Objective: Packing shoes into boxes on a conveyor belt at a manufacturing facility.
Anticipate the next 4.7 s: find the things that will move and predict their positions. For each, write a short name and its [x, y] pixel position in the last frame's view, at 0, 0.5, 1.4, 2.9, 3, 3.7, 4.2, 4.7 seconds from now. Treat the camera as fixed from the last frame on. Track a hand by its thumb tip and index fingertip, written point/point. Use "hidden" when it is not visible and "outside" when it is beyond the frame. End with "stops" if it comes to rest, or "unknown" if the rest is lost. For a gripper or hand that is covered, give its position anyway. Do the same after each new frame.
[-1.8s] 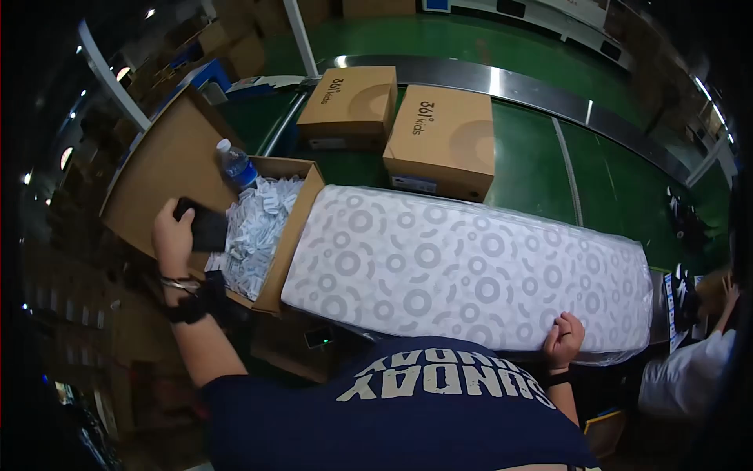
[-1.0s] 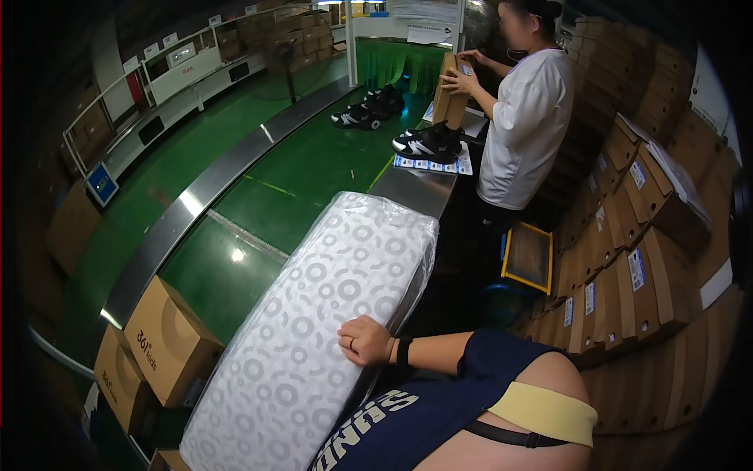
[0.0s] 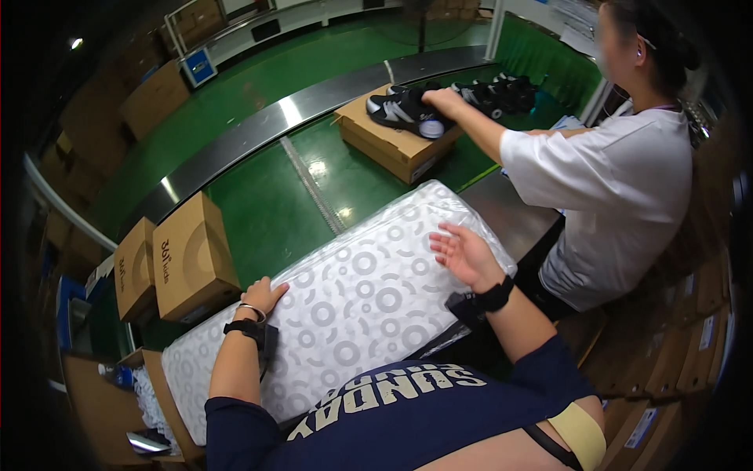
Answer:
brown cardboard shoebox: [394, 139] [371, 139] [288, 159] stops
black sneaker with round tag: [404, 115] [404, 115] [296, 202] hidden hidden hidden hidden hidden
black and white sneaker: [418, 94] [418, 94] [418, 94] [418, 94] [418, 94] [337, 155] [353, 284] [355, 311]
patterned white tissue sheet: hidden hidden [329, 320] [283, 307] [323, 304] [317, 295] [284, 310] [316, 324]
left hand: [286, 286]/[268, 286] [290, 290]/[273, 287] [289, 286]/[257, 258] [271, 379]/[258, 346] [285, 353]/[277, 322] [386, 318]/[388, 267] [367, 399]/[380, 379] [295, 349]/[283, 318]
right hand: [446, 226]/[437, 225] [407, 142]/[430, 140] [314, 180]/[315, 162] [279, 272]/[269, 260] [348, 260]/[337, 244] [321, 158]/[327, 148] [365, 343]/[356, 337] [475, 266]/[474, 258]

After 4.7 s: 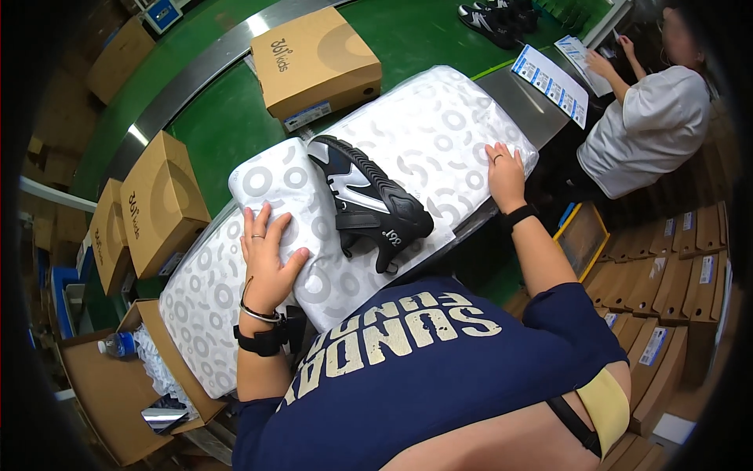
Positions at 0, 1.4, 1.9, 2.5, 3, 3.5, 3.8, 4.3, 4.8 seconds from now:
brown cardboard shoebox: [315, 66] [274, 68] [255, 89] [227, 85] [227, 85] [227, 85] [227, 85] [227, 85] [186, 147]
patterned white tissue sheet: [324, 224] [316, 199] [305, 206] [306, 217] [233, 92] [209, 110] [209, 110] [209, 110] hidden
left hand: [303, 254]/[286, 219] [232, 168]/[235, 166] [214, 144]/[233, 137] [303, 261]/[261, 226] [212, 115]/[200, 106] [163, 218]/[156, 209] [163, 369]/[160, 368] [121, 326]/[122, 323] [193, 170]/[200, 167]
right hand: [491, 156]/[489, 148] [329, 109]/[315, 91] [325, 76]/[346, 54] [379, 204]/[378, 167] [303, 73]/[297, 78] [343, 141]/[329, 118] [361, 144]/[356, 131] [372, 133]/[372, 122] [321, 153]/[282, 136]

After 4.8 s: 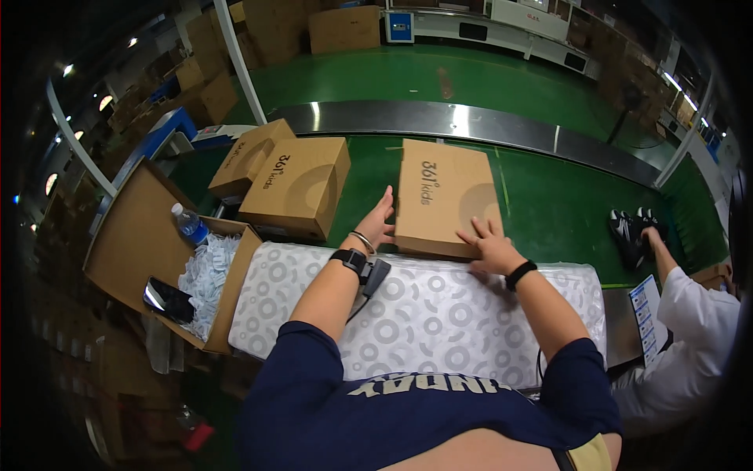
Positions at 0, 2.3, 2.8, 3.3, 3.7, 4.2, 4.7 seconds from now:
brown cardboard shoebox: [447, 197] [390, 185] stops
brown cardboard shoebox: hidden [606, 216] [584, 202] [554, 219] stops
black sneaker with round tag: hidden [608, 192] [608, 192] [558, 182] [560, 204] [507, 267] [419, 288]
right hand: [480, 266]/[465, 232] [581, 251]/[580, 244] [607, 228]/[612, 241] [558, 198]/[580, 188] [582, 198]/[584, 187] [538, 230]/[535, 207] [451, 212]/[443, 209]

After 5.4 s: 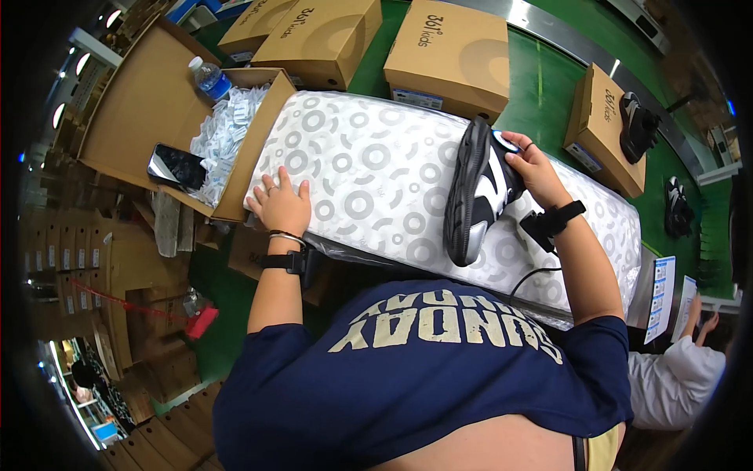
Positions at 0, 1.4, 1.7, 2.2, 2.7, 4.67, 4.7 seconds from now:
patterned white tissue sheet: [388, 177] [391, 189] [482, 135] [507, 200] [493, 206] [485, 214] [490, 212]
left hand: [303, 184]/[278, 168] [268, 109]/[273, 113] [514, 238]/[519, 220] [454, 144]/[439, 98] [454, 135]/[478, 92] [488, 207]/[506, 170] [494, 209]/[512, 169]
right hand: [506, 152]/[501, 135] [520, 143]/[514, 130] [503, 104]/[494, 105] [569, 214]/[577, 191] [568, 216]/[566, 197] [608, 285]/[608, 280] [609, 280]/[611, 274]

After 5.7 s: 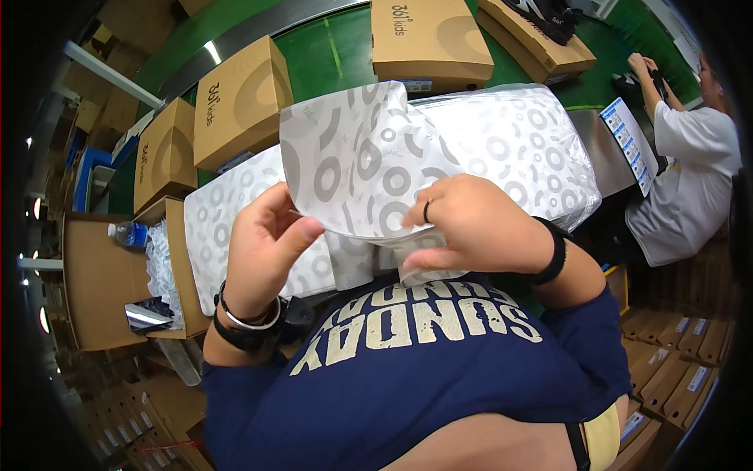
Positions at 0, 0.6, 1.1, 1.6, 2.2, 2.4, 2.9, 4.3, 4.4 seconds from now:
brown cardboard shoebox: [428, 42] [428, 42] [428, 42] [428, 42] [407, 36] [378, 36] [367, 44] [327, 54] [327, 54]
patterned white tissue sheet: [365, 165] [385, 172] [362, 164] [366, 180] [371, 162] [365, 169] [364, 171] [309, 40] [317, 53]
patterned white tissue sheet: hidden hidden [508, 128] [495, 163] stops
left hand: [315, 217]/[320, 189] [349, 168]/[327, 191] [268, 150]/[267, 168] [342, 177]/[327, 138] [339, 197]/[309, 144] [299, 124]/[295, 118] [284, 90]/[308, 99] [282, 55]/[269, 44] [294, 74]/[269, 60]
right hand: [422, 246]/[420, 222] [400, 235]/[424, 217] [562, 133]/[560, 135] [498, 114]/[490, 76] [444, 62]/[439, 40] [411, 88]/[395, 67] [431, 49]/[426, 53] [362, 40]/[363, 38] [359, 71]/[366, 45]

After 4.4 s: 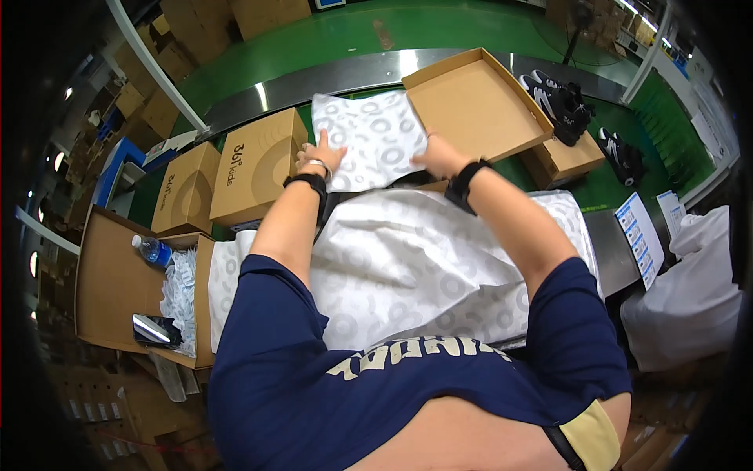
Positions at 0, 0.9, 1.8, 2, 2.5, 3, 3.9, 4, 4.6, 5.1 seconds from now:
brown cardboard shoebox: [441, 118] [441, 118] [441, 118] [386, 137] [324, 157] [334, 154] [337, 160] stops
patterned white tissue sheet: [371, 139] [346, 150] [346, 150] [346, 150] hidden hidden hidden hidden hidden hidden
patterned white tissue sheet: [412, 265] [322, 292] [405, 289] [405, 286] [402, 274] [400, 280] [465, 281] [460, 283] [451, 270] [445, 267]
left hand: [342, 149]/[319, 128] [176, 290]/[176, 294] [478, 202]/[484, 185] [472, 185]/[460, 146] [308, 219]/[298, 174] [306, 212]/[301, 172] [366, 319]/[375, 261] [355, 324]/[365, 265] [366, 306]/[369, 265] unknown
right hand: [405, 163]/[414, 136] [450, 278]/[436, 235] [488, 283]/[477, 228] unknown

